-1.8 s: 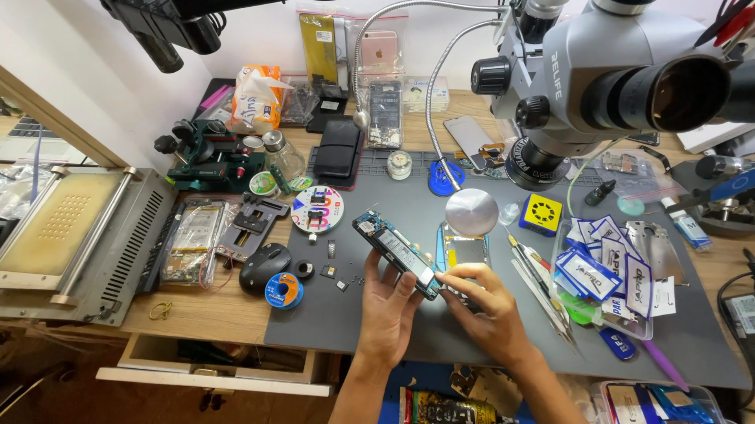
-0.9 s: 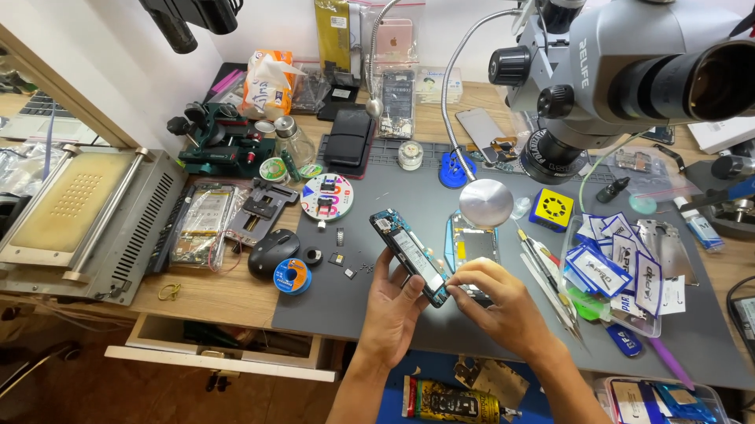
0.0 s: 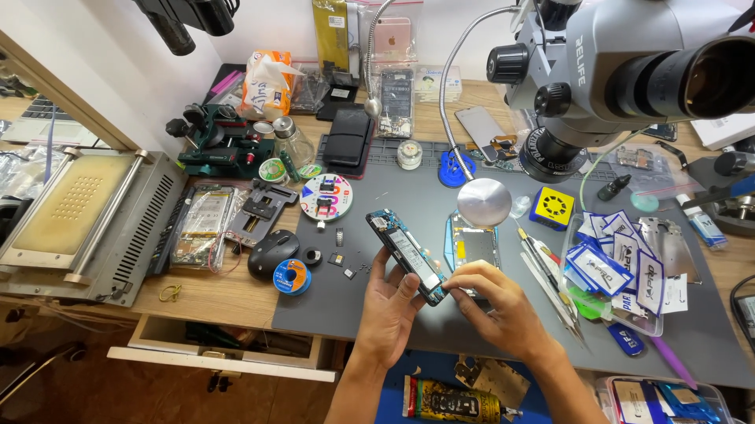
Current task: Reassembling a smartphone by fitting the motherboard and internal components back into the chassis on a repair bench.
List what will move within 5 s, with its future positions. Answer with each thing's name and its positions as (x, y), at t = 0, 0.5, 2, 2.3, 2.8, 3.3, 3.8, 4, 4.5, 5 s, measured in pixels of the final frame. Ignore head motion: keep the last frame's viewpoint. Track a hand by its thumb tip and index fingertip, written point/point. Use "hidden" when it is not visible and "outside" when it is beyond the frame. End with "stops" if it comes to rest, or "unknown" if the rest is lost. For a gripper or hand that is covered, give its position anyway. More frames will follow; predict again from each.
phone screen assembly with motherboard and battery: (407, 256) (402, 255) (399, 258) (396, 265) (389, 274) (419, 291) (457, 314) (462, 309) stops
left hand: (413, 275)/(399, 240) (411, 277)/(393, 241) (420, 291)/(386, 245) (420, 298)/(399, 251) (413, 291)/(403, 262) (440, 319)/(435, 284) (459, 287)/(467, 272) (460, 282)/(465, 266) (464, 289)/(464, 264) (472, 299)/(459, 260)
right hand: (455, 295)/(446, 286) (446, 299)/(444, 284) (442, 295)/(444, 287) (443, 292)/(445, 285) (465, 287)/(448, 271) (461, 279)/(448, 268) (481, 280)/(469, 261) (483, 274)/(484, 263) (476, 278)/(469, 260) (479, 282)/(469, 262)

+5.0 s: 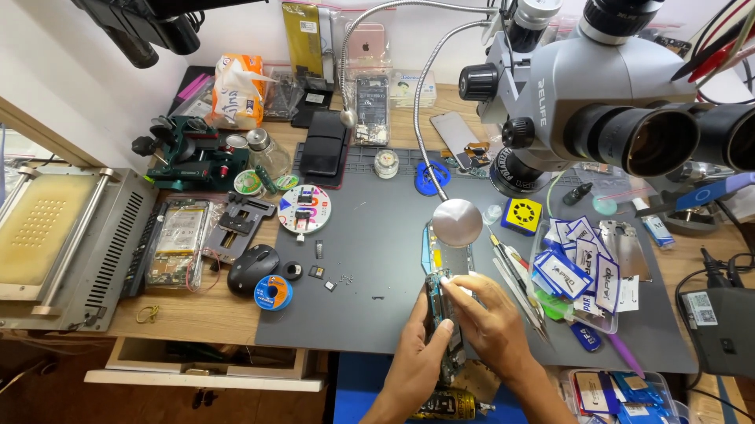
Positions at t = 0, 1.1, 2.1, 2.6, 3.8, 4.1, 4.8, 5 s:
phone screen assembly with motherboard and battery: (444, 327) (438, 332) (433, 344) (428, 352) (511, 316) (522, 308) (521, 309) (496, 320)
black phone chassis frame: (454, 259) (454, 259) (454, 259) (454, 259) (459, 269) (459, 270) (403, 290) (389, 291)
left hand: (449, 318)/(436, 277) (438, 320)/(433, 280) (432, 329)/(430, 290) (431, 337)/(437, 302) (447, 278)/(421, 250) (446, 279)/(428, 259) (385, 304)/(389, 284) (372, 308)/(382, 274)
right hand: (455, 299)/(446, 281) (449, 300)/(440, 283) (436, 296)/(428, 263) (437, 300)/(424, 276) (530, 324)/(516, 301) (566, 307)/(510, 290) (550, 306)/(489, 293) (507, 321)/(474, 297)

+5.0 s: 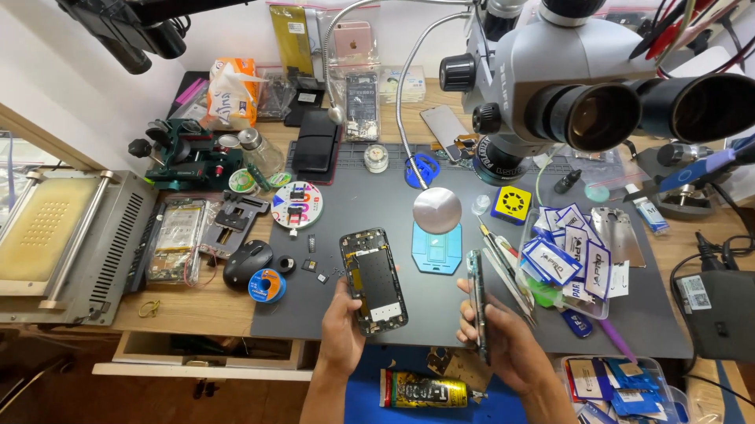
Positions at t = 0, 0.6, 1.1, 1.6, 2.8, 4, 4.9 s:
phone screen assembly with motherboard and battery: (478, 306) (414, 294) (406, 296) (405, 294) (409, 293) (434, 285) (443, 275)
black phone chassis frame: (374, 280) (380, 295) hidden hidden (395, 294) (387, 292) (385, 292)
left hand: (357, 297)/(368, 264) (372, 291)/(396, 270) (378, 294)/(395, 270) (378, 294)/(393, 270) (389, 295)/(407, 266) (371, 292)/(383, 266) (364, 290)/(385, 269)
right hand: (487, 306)/(457, 284) (422, 292)/(422, 273) (415, 294)/(418, 275) (414, 294)/(418, 276) (397, 311)/(419, 262) (446, 289)/(428, 268) (469, 267)/(425, 264)

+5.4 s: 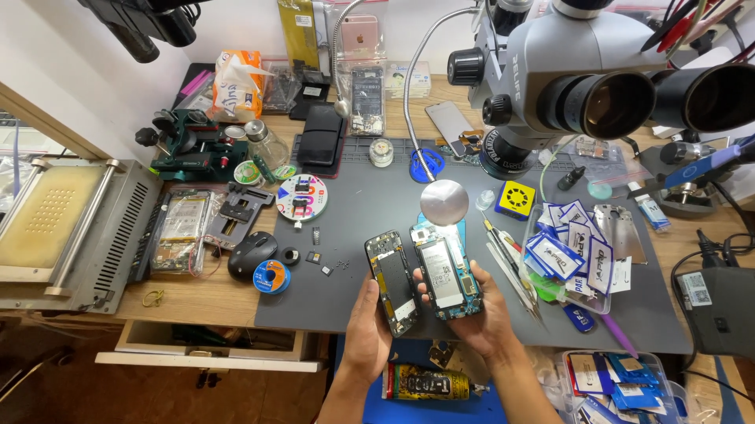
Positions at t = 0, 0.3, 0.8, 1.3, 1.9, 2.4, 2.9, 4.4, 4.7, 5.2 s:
phone screen assembly with motherboard and battery: (446, 270) (430, 279) (415, 281) (414, 282) (413, 287) (408, 289) (410, 290) (398, 281) (389, 279) (397, 284)
black phone chassis frame: (392, 284) (396, 281) (403, 284) (402, 285) (405, 291) (402, 293) (403, 295) (394, 284) (385, 282) (395, 285)
left hand: (371, 281)/(393, 261) (377, 283)/(390, 258) (394, 289)/(399, 259) (392, 291)/(398, 260) (364, 277)/(395, 274) (364, 275)/(383, 246) (367, 279)/(391, 252) (392, 288)/(390, 248) (389, 282)/(381, 253) (405, 295)/(390, 244)
right hand: (472, 263)/(430, 257) (437, 290)/(429, 262) (412, 307)/(415, 269) (408, 309)/(412, 271) (406, 317)/(419, 270) (408, 321)/(406, 279) (411, 319)/(407, 279) (444, 290)/(430, 281) (429, 312)/(419, 285) (415, 331)/(411, 293)

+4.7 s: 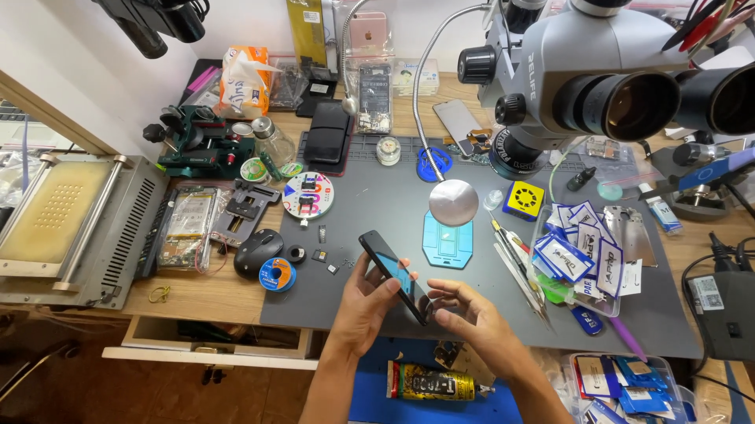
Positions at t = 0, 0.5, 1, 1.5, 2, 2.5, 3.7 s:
left hand: (397, 281)/(389, 251) (414, 294)/(398, 243) (413, 294)/(397, 241) (413, 296)/(396, 241) (409, 294)/(397, 243) (405, 290)/(389, 242) (382, 272)/(380, 248)
right hand: (437, 312)/(427, 284) (423, 331)/(419, 292) (421, 330)/(419, 295) (418, 332)/(418, 301) (419, 330)/(420, 297) (416, 326)/(407, 281) (435, 298)/(437, 271)

